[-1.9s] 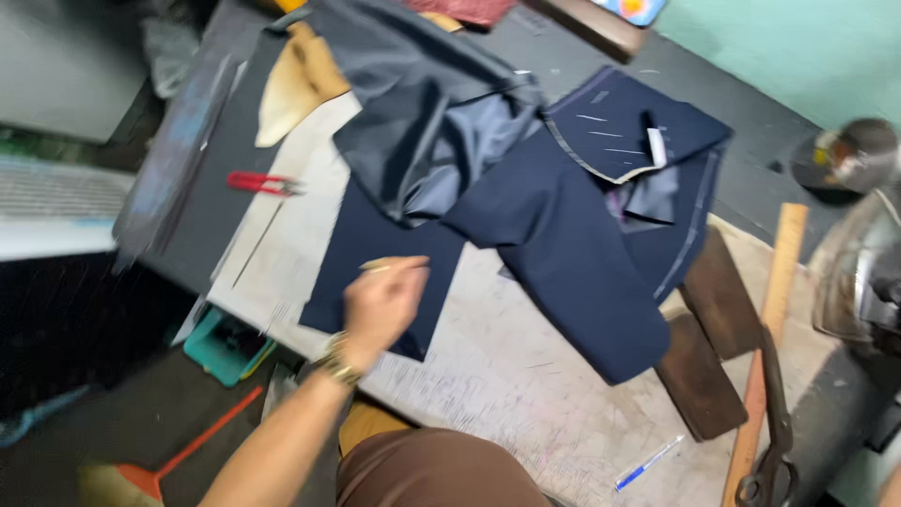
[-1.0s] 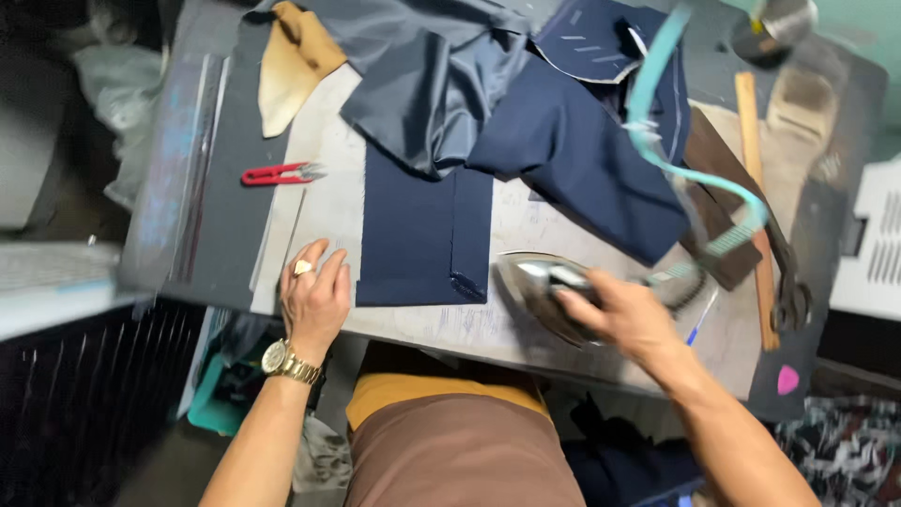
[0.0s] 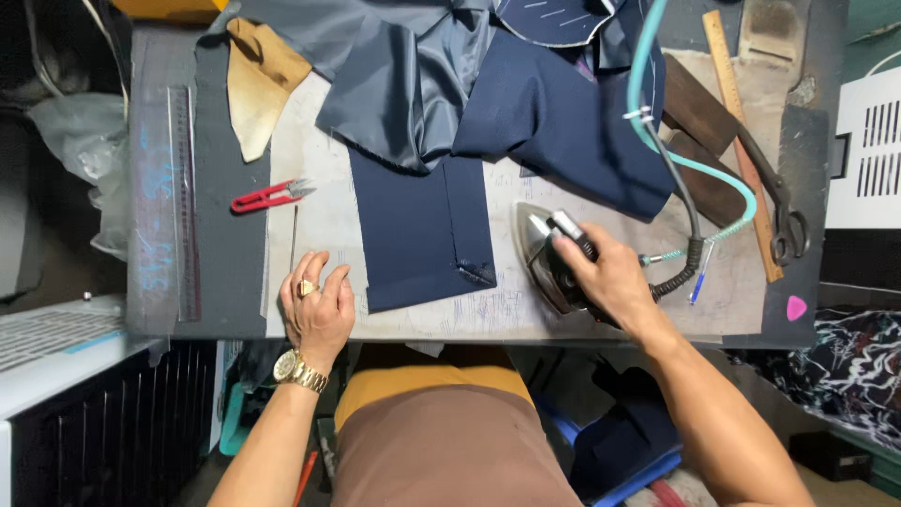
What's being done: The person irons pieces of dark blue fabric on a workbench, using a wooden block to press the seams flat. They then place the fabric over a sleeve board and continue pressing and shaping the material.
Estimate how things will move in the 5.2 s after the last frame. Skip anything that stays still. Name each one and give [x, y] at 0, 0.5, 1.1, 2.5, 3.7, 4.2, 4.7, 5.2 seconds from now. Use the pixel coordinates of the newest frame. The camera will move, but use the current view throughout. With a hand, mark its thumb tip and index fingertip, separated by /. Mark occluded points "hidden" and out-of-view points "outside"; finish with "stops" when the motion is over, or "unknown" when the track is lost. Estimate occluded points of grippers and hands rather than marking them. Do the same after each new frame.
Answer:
steam iron with teal hose: [566, 262] [499, 276] [564, 259] [581, 260] [571, 256] [582, 261] stops
brown wooden pressing block: [708, 183] [708, 183] [708, 183] [782, 216] [425, 181] stops
thin metal awl: [294, 239] [294, 239] [285, 243] [349, 173] [280, 280] [432, 283] [432, 288] [434, 292]
left hand: [344, 279]/[347, 273] [339, 278]/[343, 271] [277, 264]/[274, 268] [361, 166]/[376, 155] [306, 268]/[312, 274] [445, 278]/[453, 280] [445, 278]/[453, 283] [445, 283]/[453, 288]
right hand: [550, 256]/[566, 233] [491, 309]/[497, 283] [564, 243]/[578, 232] [741, 257]/[795, 221] [567, 252]/[587, 223] [498, 312]/[495, 299] [479, 332]/[472, 315] [481, 339]/[475, 319]

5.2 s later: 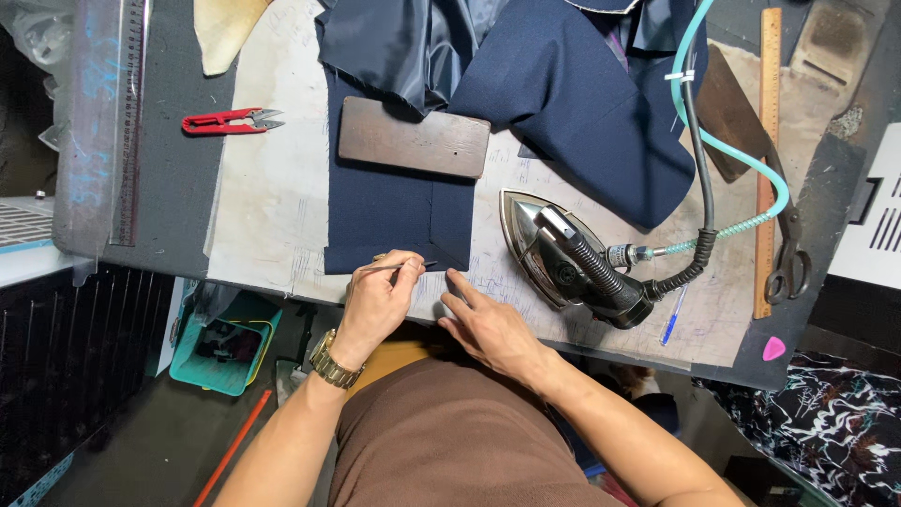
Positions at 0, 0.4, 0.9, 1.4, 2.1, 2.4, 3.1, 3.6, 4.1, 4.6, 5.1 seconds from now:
steam iron with teal hose: [570, 261] [570, 261] [570, 261] [570, 261] [552, 251] [497, 239] [474, 267] [567, 289] [560, 280] [499, 252] [511, 296]
thin metal awl: [398, 266] [404, 263] [400, 268] [392, 261] [391, 266] [393, 268] [315, 293] [344, 289] [404, 266] [396, 279] [334, 275]
left hand: [415, 257]/[423, 264] [420, 257]/[432, 265] [415, 262]/[428, 271] [411, 255]/[424, 265] [408, 264]/[419, 273] [408, 264]/[420, 271] [330, 280]/[342, 276] [368, 274]/[378, 271] [418, 260]/[429, 264] [413, 273]/[424, 274] [353, 273]/[363, 270]
right hand: [444, 323]/[442, 300] [446, 318]/[446, 295] [448, 322]/[449, 301] [444, 320]/[444, 299] [541, 252]/[556, 232] [479, 251]/[495, 227] [441, 313]/[470, 286] [556, 326]/[572, 302] [548, 289]/[563, 270] [481, 258]/[502, 248] [486, 340]/[516, 318]

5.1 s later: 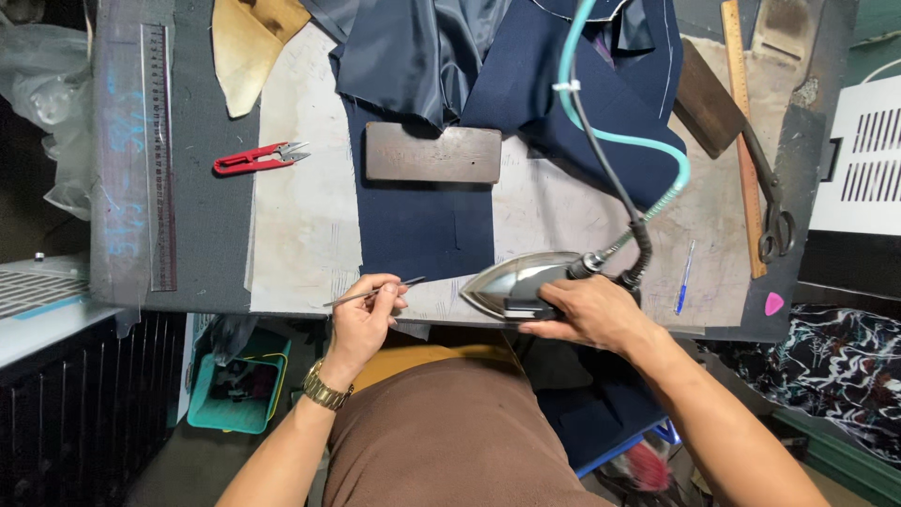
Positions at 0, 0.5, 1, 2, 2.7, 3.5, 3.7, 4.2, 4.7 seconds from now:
steam iron with teal hose: [538, 289] [586, 281] [580, 275] [578, 289] [579, 274] stops
thin metal awl: [374, 292] [429, 278] [430, 283] [424, 281] [434, 280] [429, 284] [408, 276] [332, 245] [336, 244]
left hand: [392, 287]/[401, 283] [441, 273]/[450, 272] [442, 279]/[451, 278] [431, 276]/[442, 273] [439, 277]/[451, 274] [433, 279]/[445, 280] [412, 269]/[426, 272] [332, 229]/[346, 250] [334, 227]/[349, 246]
right hand: [527, 330]/[550, 306] [584, 282]/[603, 276] [579, 277]/[593, 271] [571, 305]/[601, 301] [573, 276]/[587, 266] [579, 266]/[584, 257] [598, 255]/[588, 250] [609, 247]/[603, 250] [614, 248]/[610, 257]

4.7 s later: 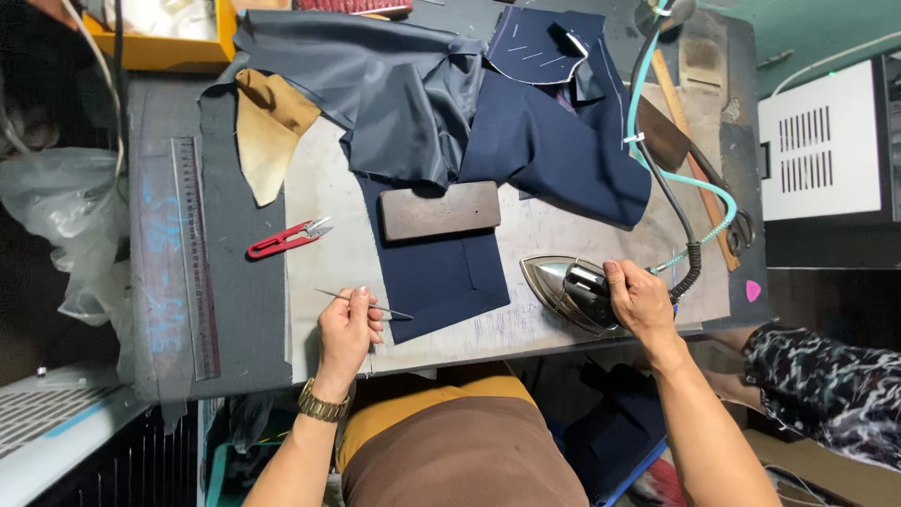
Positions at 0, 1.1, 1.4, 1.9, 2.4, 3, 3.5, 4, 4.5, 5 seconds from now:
steam iron with teal hose: [583, 294] [593, 276] [596, 274] [604, 278] [604, 278] [595, 275] [592, 275] [589, 275] [556, 288] [582, 302]
thin metal awl: [365, 304] [468, 319] [479, 324] [470, 324] [486, 318] [482, 325] [480, 322] [478, 327] [458, 350] [467, 331]
left hand: [362, 289]/[376, 304] [473, 311]/[478, 311] [483, 315]/[489, 314] [476, 314]/[481, 316] [492, 308]/[498, 311] [488, 315]/[495, 316] [486, 315]/[493, 315] [482, 319]/[488, 318] [459, 341]/[468, 336] [470, 324]/[476, 321]
right hand: [610, 265]/[608, 273] [589, 279]/[592, 266] [591, 280]/[595, 262] [530, 340]/[525, 326] [516, 345]/[510, 327] [605, 268]/[602, 257] [596, 277]/[595, 257] [589, 283]/[587, 261] [557, 316]/[548, 292] [595, 334]/[582, 306]

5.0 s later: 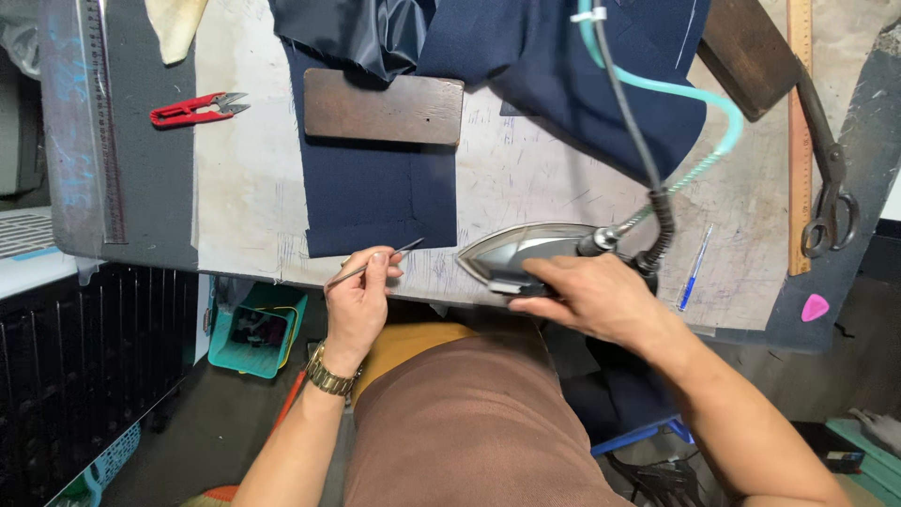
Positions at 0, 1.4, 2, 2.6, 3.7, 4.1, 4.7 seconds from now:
steam iron with teal hose: [538, 263] [555, 262] [472, 236] [549, 262] [477, 251] [536, 281] [576, 264]
thin metal awl: [374, 262] [362, 263] [327, 272] [360, 257] [336, 284] [361, 259] [368, 264]
left hand: [378, 255]/[392, 254] [364, 254]/[380, 255] [328, 263]/[347, 262] [361, 249]/[376, 249] [336, 273]/[353, 274] [359, 251]/[376, 251] [369, 256]/[386, 258]
right hand: [518, 306]/[524, 268] [527, 300]/[542, 267] [426, 277]/[461, 256] [523, 296]/[551, 280] [433, 299]/[468, 272] [500, 326]/[532, 303] [556, 280]/[577, 263]

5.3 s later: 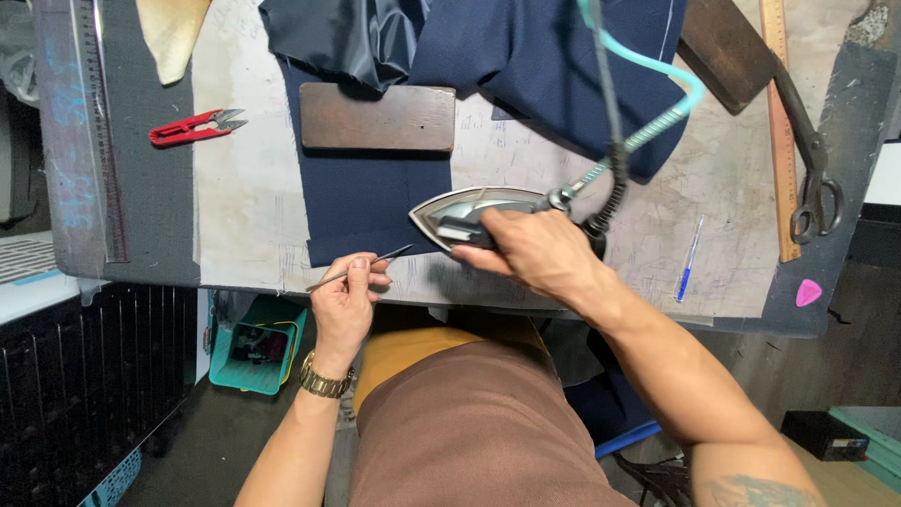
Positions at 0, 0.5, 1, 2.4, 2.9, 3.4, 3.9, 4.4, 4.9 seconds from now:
steam iron with teal hose: [493, 228] [473, 267] [479, 239] [482, 233] [532, 289] [567, 247] [469, 213] [438, 232] [461, 215]
thin metal awl: [359, 268] [310, 285] [272, 278] [264, 257] [270, 256] [356, 258] [369, 260] [251, 265] [235, 189]
left hand: [361, 259]/[376, 260] [307, 276]/[325, 275] [272, 267]/[291, 269] [267, 243]/[283, 250] [277, 242]/[293, 248] [359, 248]/[373, 251] [372, 251]/[386, 256] [246, 240]/[263, 269] [236, 193]/[228, 201]
right hand: [460, 254]/[492, 240] [440, 318]/[473, 289] [449, 272]/[486, 256] [444, 252]/[485, 249] [499, 339]/[539, 321] [549, 259]/[569, 243] [430, 242]/[468, 229] [397, 273]/[435, 255] [432, 233]/[474, 231]

